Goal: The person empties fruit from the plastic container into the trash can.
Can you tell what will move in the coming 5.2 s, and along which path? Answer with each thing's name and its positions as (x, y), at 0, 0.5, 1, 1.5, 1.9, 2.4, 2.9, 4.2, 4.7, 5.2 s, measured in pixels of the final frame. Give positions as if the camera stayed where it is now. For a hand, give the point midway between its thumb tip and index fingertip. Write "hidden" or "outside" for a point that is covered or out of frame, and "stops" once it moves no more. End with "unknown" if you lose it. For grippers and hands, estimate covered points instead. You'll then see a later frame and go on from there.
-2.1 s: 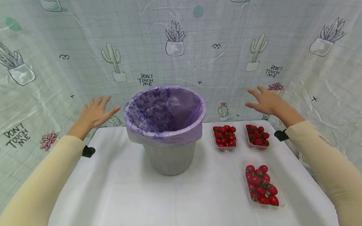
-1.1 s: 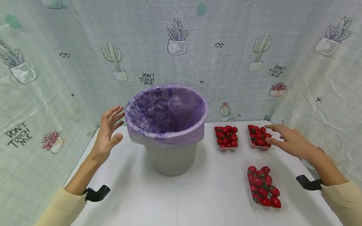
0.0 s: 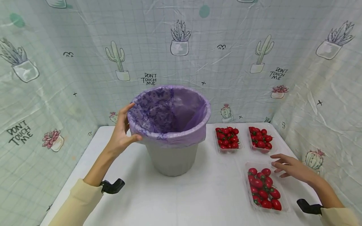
large clear plastic container: (266, 188) (266, 188) (267, 189) (267, 187) (264, 180) (259, 166) hidden (240, 105) (231, 98) (222, 94)
bunch of red cherry tomatoes: (264, 189) (264, 189) (264, 190) (264, 187) (261, 180) (257, 168) hidden (237, 106) (229, 100) (220, 96)
left hand: (135, 118) (138, 119) (140, 122) (139, 122) (137, 123) (138, 124) (137, 127) (134, 126) stops
right hand: (272, 162) (267, 168) (267, 166) (267, 166) (266, 161) (270, 149) unknown

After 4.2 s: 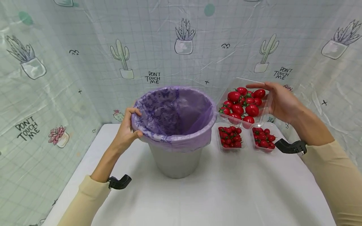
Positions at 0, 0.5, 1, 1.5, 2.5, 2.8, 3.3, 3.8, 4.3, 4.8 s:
large clear plastic container: (244, 104) (236, 97) (227, 93) (218, 90) (203, 87) (199, 86) (193, 85) (192, 84) stops
bunch of red cherry tomatoes: (242, 105) (234, 99) (225, 95) (217, 93) (203, 91) (200, 90) (194, 88) stops
right hand: (253, 83) (246, 75) (237, 70) (228, 68) (215, 65) (211, 64) (206, 62) (205, 59) stops

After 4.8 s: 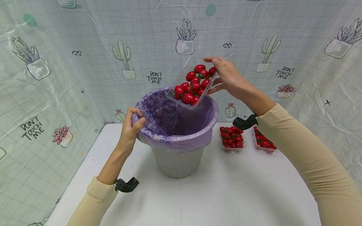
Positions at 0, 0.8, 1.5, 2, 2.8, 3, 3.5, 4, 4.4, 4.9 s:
large clear plastic container: (193, 82) (192, 79) (190, 77) (190, 76) (190, 75) (189, 74) stops
bunch of red cherry tomatoes: (194, 85) (192, 82) (191, 79) stops
right hand: (207, 58) (205, 53) (204, 49) (203, 48) (202, 48) (202, 47) (201, 47) (200, 46) stops

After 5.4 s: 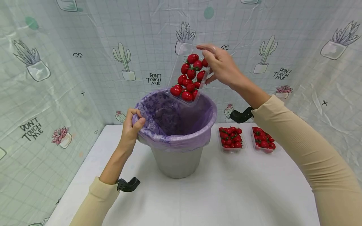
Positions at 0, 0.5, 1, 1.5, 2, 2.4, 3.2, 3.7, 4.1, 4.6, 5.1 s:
bunch of red cherry tomatoes: (189, 78) (189, 78) (188, 78) (187, 79) (186, 87) stops

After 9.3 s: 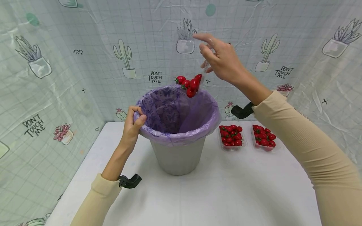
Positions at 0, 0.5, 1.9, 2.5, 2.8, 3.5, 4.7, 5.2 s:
large clear plastic container: (188, 65) (188, 65) (188, 62) (188, 62) (194, 60) (256, 50) (287, 152) (284, 176)
bunch of red cherry tomatoes: (190, 85) (190, 85) (194, 85) (187, 121) hidden hidden hidden hidden
right hand: (195, 40) (196, 39) (195, 37) (197, 37) (204, 35) (273, 29) (292, 129) (283, 152)

